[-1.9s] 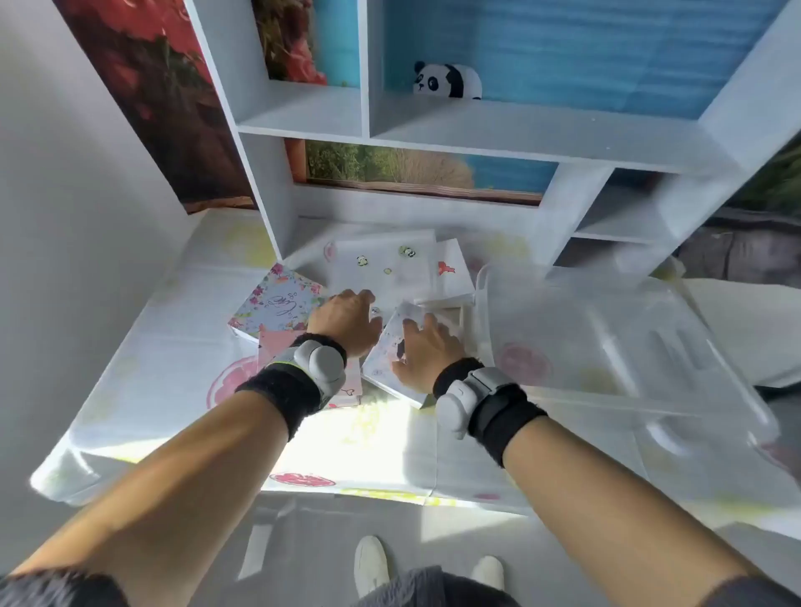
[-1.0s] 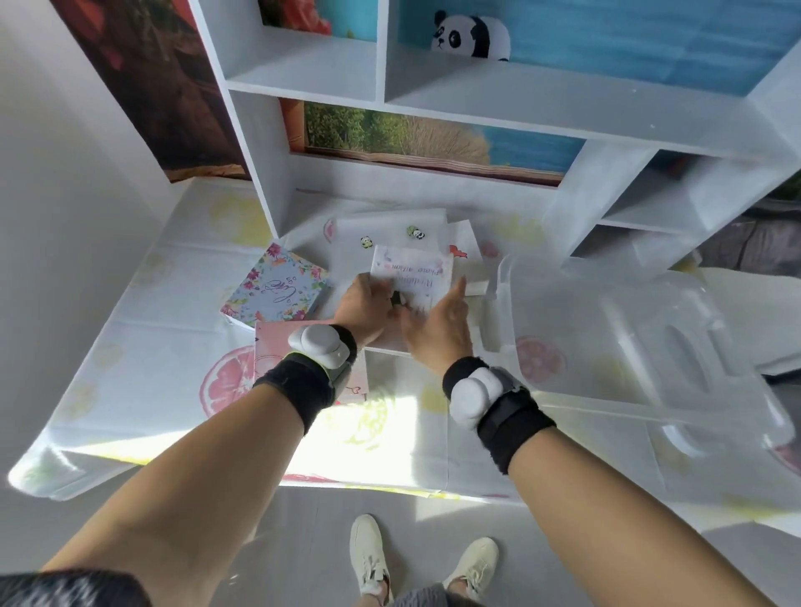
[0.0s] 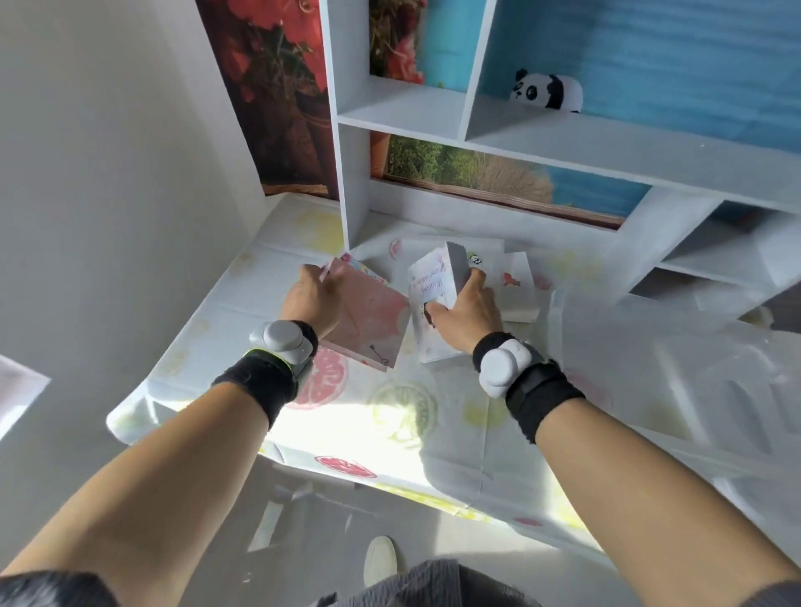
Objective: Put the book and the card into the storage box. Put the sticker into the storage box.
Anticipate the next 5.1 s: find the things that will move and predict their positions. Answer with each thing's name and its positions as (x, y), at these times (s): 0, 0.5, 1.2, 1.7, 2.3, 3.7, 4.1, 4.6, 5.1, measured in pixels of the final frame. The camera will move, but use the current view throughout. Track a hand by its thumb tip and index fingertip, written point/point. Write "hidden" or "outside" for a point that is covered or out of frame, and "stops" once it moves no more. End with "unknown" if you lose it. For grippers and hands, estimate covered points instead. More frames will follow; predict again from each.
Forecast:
white book with purple lettering: (438, 300) (610, 246) (687, 384) (651, 412) (655, 399) stops
pink book: (363, 313) (502, 230) (619, 363) (596, 389) (582, 384) stops
translucent case with panda stickers: (461, 257) (461, 257) (461, 257) (461, 257) (461, 257) (443, 264) (443, 263) (477, 233) (656, 298)
left hand: (335, 269)/(317, 278) (498, 145)/(473, 167) (650, 306)/(639, 305) (618, 350)/(611, 349) (599, 286)/(595, 296) (411, 274)/(404, 265) (409, 278)/(401, 264) (485, 220)/(477, 216) (694, 294)/(672, 271)
right hand: (430, 306)/(464, 281) (642, 222)/(645, 232) (718, 381)/(722, 371) (684, 403)/(681, 401) (635, 295)/(662, 302) (468, 258)/(483, 273) (464, 257)/(482, 273) (505, 224)/(523, 232) (707, 299)/(716, 303)

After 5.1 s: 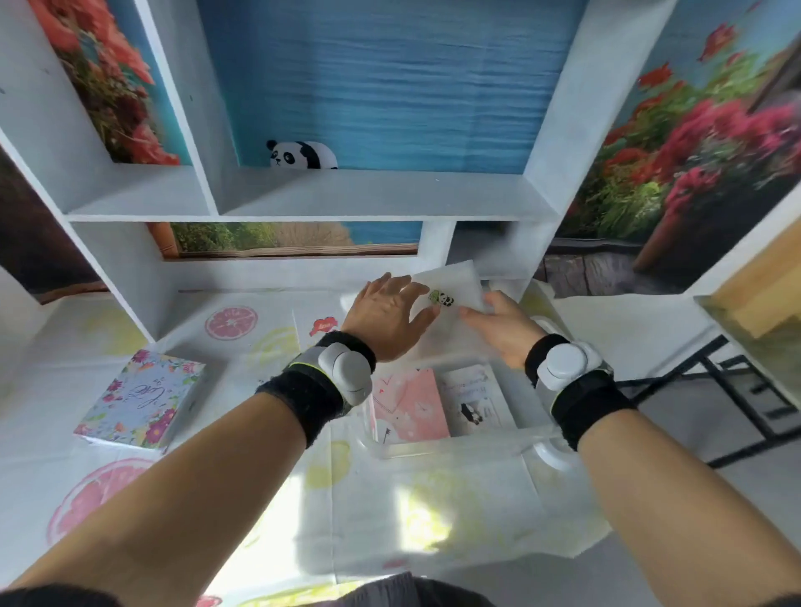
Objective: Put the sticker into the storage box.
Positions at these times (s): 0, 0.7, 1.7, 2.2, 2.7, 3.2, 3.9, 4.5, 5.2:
translucent case with panda stickers: (428, 313) (458, 381) (442, 400) stops
white book with red heart: (320, 325) (320, 325) (320, 325) (324, 328) (294, 335) (248, 324) (211, 364) (265, 313) (467, 327)
blue floral book: (141, 399) (141, 399) (141, 399) (141, 399) (141, 399) (141, 399) (157, 397) (194, 335) (406, 337)
left hand: (435, 307)/(425, 289) (485, 350)/(466, 329) (320, 315)/(307, 306) (303, 333)/(291, 325) (269, 331)/(260, 343) (211, 320)/(215, 328) (144, 383)/(105, 397) (187, 315)/(146, 305) (400, 322)/(368, 299)
right hand: (456, 305)/(469, 304) (495, 368)/(502, 372) (324, 312)/(340, 300) (322, 325)/(336, 320) (282, 332)/(309, 327) (227, 315)/(256, 328) (179, 369)/(218, 348) (234, 313)/(270, 295) (472, 335)/(467, 321)

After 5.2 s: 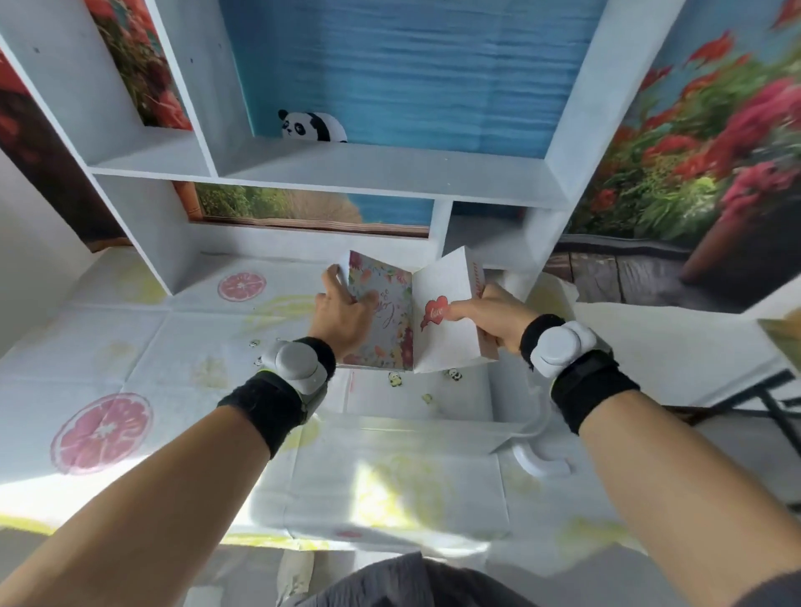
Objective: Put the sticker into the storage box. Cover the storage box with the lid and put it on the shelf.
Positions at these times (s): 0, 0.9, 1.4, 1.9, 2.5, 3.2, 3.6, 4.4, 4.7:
white book with red heart: (448, 312) (456, 379) (460, 375) (460, 375) (460, 375) (460, 375) (460, 375) hidden hidden
blue floral book: (378, 313) (386, 378) (372, 388) (372, 388) (372, 388) (372, 388) (372, 388) hidden hidden
second translucent case with stickers: (259, 354) (259, 354) (259, 354) (259, 354) (261, 343) (281, 240) (395, 308) (431, 397) (431, 397)
translucent lid with gray handle: (544, 407) (544, 407) (544, 407) (544, 407) (544, 407) (544, 407) (544, 407) (544, 407) (547, 390)
left hand: (372, 296)/(346, 271) (368, 363)/(365, 318) (358, 308)/(364, 302) (256, 344)/(249, 323) (250, 376)/(274, 341) (248, 202)/(241, 198) (397, 253)/(405, 236) (513, 317)/(513, 303) (554, 326)/(546, 312)
right hand: (441, 318)/(447, 306) (463, 385)/(476, 377) (418, 314)/(425, 304) (264, 300)/(273, 292) (268, 311)/(276, 301) (362, 223)/(373, 240) (474, 247)/(474, 266) (551, 326)/(548, 333) (565, 369)/(573, 380)

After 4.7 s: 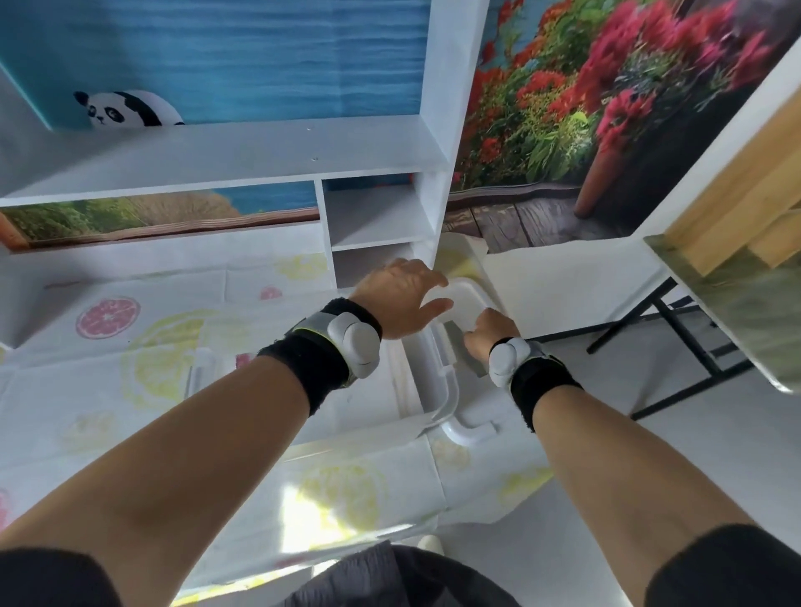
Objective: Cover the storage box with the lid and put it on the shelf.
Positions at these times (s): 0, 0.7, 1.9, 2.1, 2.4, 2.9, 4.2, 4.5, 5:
translucent lid with gray handle: (466, 354) (497, 353) (307, 354) (318, 358) (323, 362) (331, 358) (290, 298) (208, 185) (97, 1)
clear plastic storage box: (332, 382) (332, 382) (332, 382) (332, 382) (332, 382) (340, 409) (298, 367) (220, 277) (121, 123)
left hand: (448, 301)/(441, 284) (473, 285)/(457, 272) (199, 350)/(200, 325) (202, 364)/(209, 336) (205, 366)/(210, 335) (203, 366)/(199, 335) (168, 297)/(122, 303) (20, 174)/outside outside
right hand: (475, 334)/(484, 343) (489, 324)/(497, 335) (313, 355)/(301, 345) (320, 370)/(309, 350) (324, 337)/(334, 323) (390, 322)/(436, 317) (345, 275)/(381, 237) (271, 154)/(335, 113) outside

